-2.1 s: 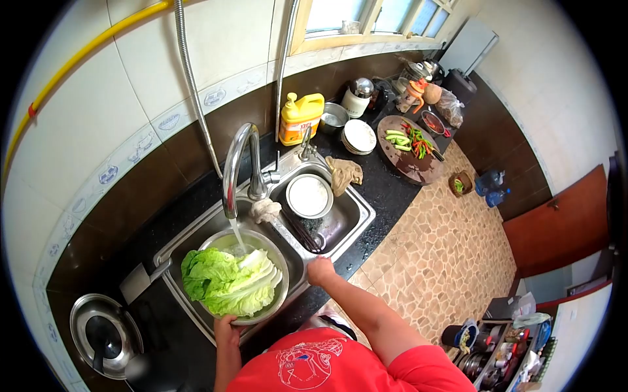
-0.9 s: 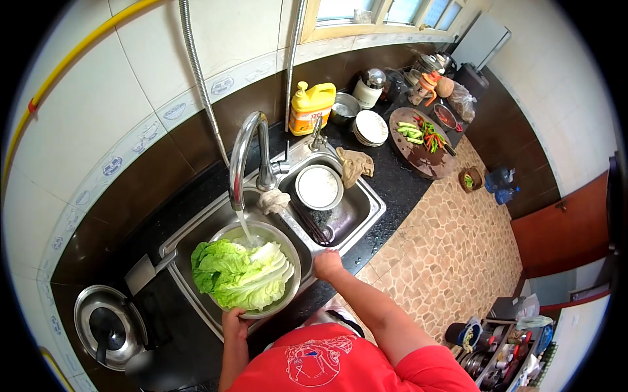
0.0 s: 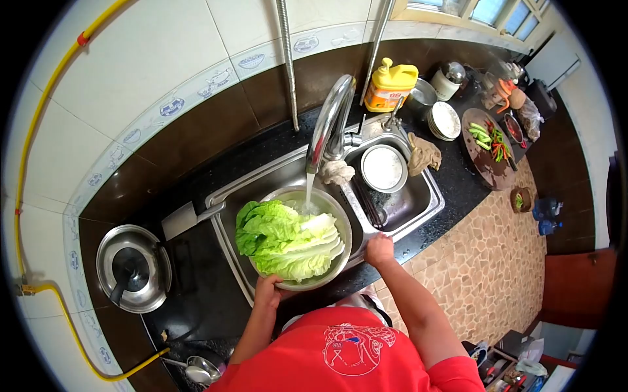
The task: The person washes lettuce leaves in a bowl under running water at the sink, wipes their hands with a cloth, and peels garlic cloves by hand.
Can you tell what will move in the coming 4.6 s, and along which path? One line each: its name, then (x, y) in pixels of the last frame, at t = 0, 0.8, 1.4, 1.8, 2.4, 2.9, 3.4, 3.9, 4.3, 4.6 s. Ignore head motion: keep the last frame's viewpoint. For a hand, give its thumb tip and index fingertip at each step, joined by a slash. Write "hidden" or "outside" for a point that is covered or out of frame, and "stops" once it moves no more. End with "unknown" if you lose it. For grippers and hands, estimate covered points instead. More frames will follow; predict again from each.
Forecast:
steel bowl: (299, 238) (301, 239) (302, 240) (304, 235) (312, 235) (310, 236) (303, 241) stops
green lettuce leaves: (289, 239) (290, 240) (291, 241) (292, 237) (304, 237) (306, 242) (297, 250) stops
left hand: (280, 279)/(279, 263) (280, 280)/(277, 262) (280, 279)/(276, 261) (279, 276)/(277, 257) (312, 246)/(316, 222) (312, 236)/(308, 213) (316, 246)/(309, 217) (310, 235)/(301, 213) (316, 228)/(304, 205) (314, 207)/(304, 212)
right hand: (369, 251)/(373, 246) (370, 249)/(375, 242) (368, 242)/(370, 238) (335, 262)/(330, 255) (346, 262)/(342, 258) (344, 260)/(341, 257) (340, 261)/(334, 255) (336, 259)/(331, 254) (337, 258)/(332, 252) (338, 256)/(333, 248)

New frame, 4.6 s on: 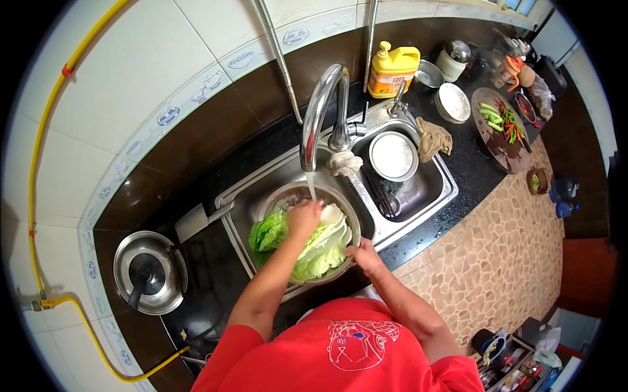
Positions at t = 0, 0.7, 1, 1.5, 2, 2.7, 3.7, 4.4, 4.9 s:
steel bowl: (310, 233) (321, 225) (320, 225) (314, 227) (316, 219) (320, 230) (301, 220) (299, 224) (300, 226)
green lettuce leaves: (306, 242) (315, 233) (309, 233) (313, 236) (315, 227) (316, 234) (295, 223) stops
left hand: (321, 202)/(313, 207) (290, 216)/(275, 200) (267, 216)/(246, 214) (309, 228)/(296, 206) (337, 218)/(324, 198) (275, 230)/(271, 224) (278, 253)/(276, 242) (280, 259)/(276, 247) (278, 261)/(274, 251)
right hand: (347, 250)/(342, 242) (355, 246)/(352, 241) (355, 247)/(351, 242) (351, 246)/(348, 242) (353, 239)/(349, 236) (359, 246)/(354, 239) (305, 255)/(297, 223) (360, 145)/(363, 139) (357, 104)/(367, 105)

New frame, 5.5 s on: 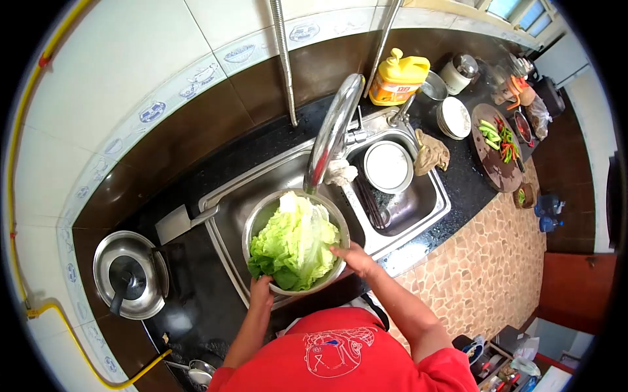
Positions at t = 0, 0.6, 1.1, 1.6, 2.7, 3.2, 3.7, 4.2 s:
steel bowl: (296, 241) (328, 250) (405, 236) (472, 207) (482, 177) (600, 243) hidden hidden
green lettuce leaves: (294, 242) (325, 251) (403, 235) (471, 208) (482, 178) (600, 243) hidden hidden
left hand: (271, 276)/(266, 264) (294, 281)/(293, 266) (372, 264)/(374, 252) (455, 234)/(452, 223) (481, 211)/(477, 205) (596, 245)/(592, 251) unknown
right hand: (331, 246)/(331, 240) (391, 262)/(387, 247) (450, 305)/(451, 299) (493, 284)/(491, 277) (519, 239)/(516, 239) (523, 270)/(520, 273) (506, 342)/(507, 341) (503, 350)/(504, 348)

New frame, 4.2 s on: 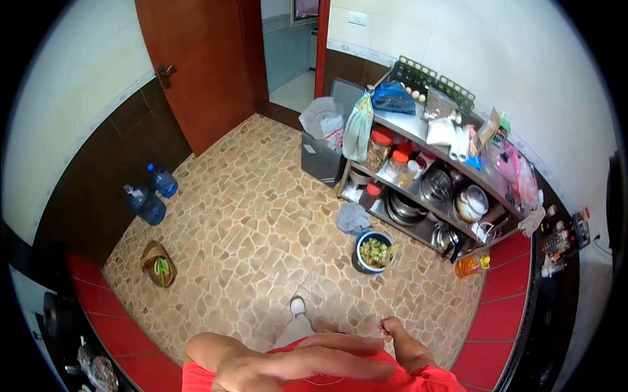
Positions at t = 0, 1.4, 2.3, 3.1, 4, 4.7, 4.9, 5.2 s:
light green hand towel: (358, 127) (358, 127) (346, 133) (344, 119) (348, 106) (341, 118) (338, 125) (349, 123)
left hand: outside (316, 145)/(316, 149) (328, 116)/(338, 129) (329, 61)/(340, 61) (344, 84)/(351, 88) (343, 112)/(350, 114) (346, 111)/(352, 114) (351, 109)/(357, 113)
right hand: (380, 321)/(378, 325) (366, 155)/(367, 152) (340, 123)/(332, 122) (340, 98)/(334, 98) (357, 89)/(352, 87) (336, 88)/(346, 85) (353, 76)/(356, 77) (349, 78)/(344, 75)

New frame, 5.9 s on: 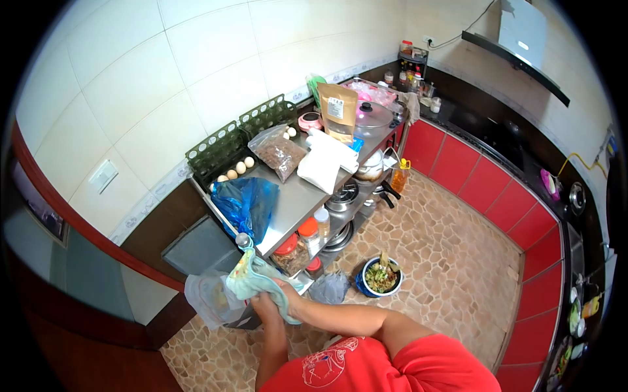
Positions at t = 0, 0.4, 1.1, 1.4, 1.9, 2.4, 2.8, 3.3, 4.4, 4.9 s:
clear plastic bag of garlic: hidden hidden (391, 102) (391, 102) (391, 102) (385, 97) (377, 104) (382, 104) stops
left hand: (255, 288)/(260, 276) (267, 310)/(269, 310) (410, 275)/(406, 279) (435, 213)/(431, 215) (432, 130)/(428, 131) (410, 93)/(404, 90) (396, 101)/(388, 99) (395, 102)/(393, 98) (398, 103)/(396, 102) (393, 87)/(388, 86)
right hand: (265, 284)/(258, 278) (351, 283)/(349, 279) (474, 271)/(472, 271) (473, 236)/(469, 236) (447, 128)/(444, 129) (393, 89)/(390, 90) (380, 98)/(377, 99) (380, 97)/(376, 96) (386, 101)/(380, 99) (387, 94)/(382, 94)

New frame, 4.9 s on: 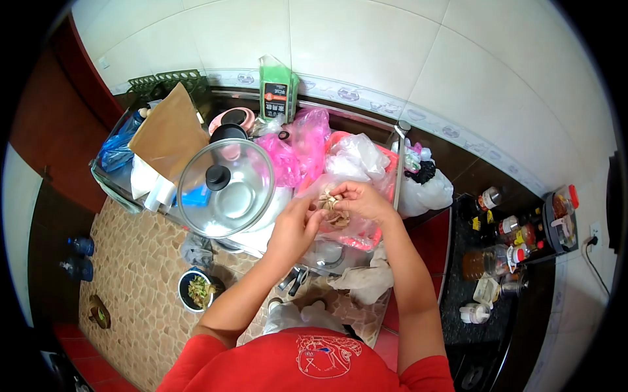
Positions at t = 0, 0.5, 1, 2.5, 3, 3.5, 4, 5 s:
garlic bulb: (327, 201) (325, 199) (324, 200) (319, 197) (316, 195) (315, 195) (316, 194) hidden
left hand: (321, 212)/(317, 197) (322, 201)/(329, 195) (319, 199)/(326, 188) (313, 192)/(316, 189) stops
right hand: (336, 207)/(329, 196) (335, 203)/(330, 194) (333, 197)/(330, 196) (339, 202)/(338, 206) (347, 208)/(343, 205) (346, 213)/(345, 210) (343, 214)/(343, 212) (345, 206)/(339, 200)

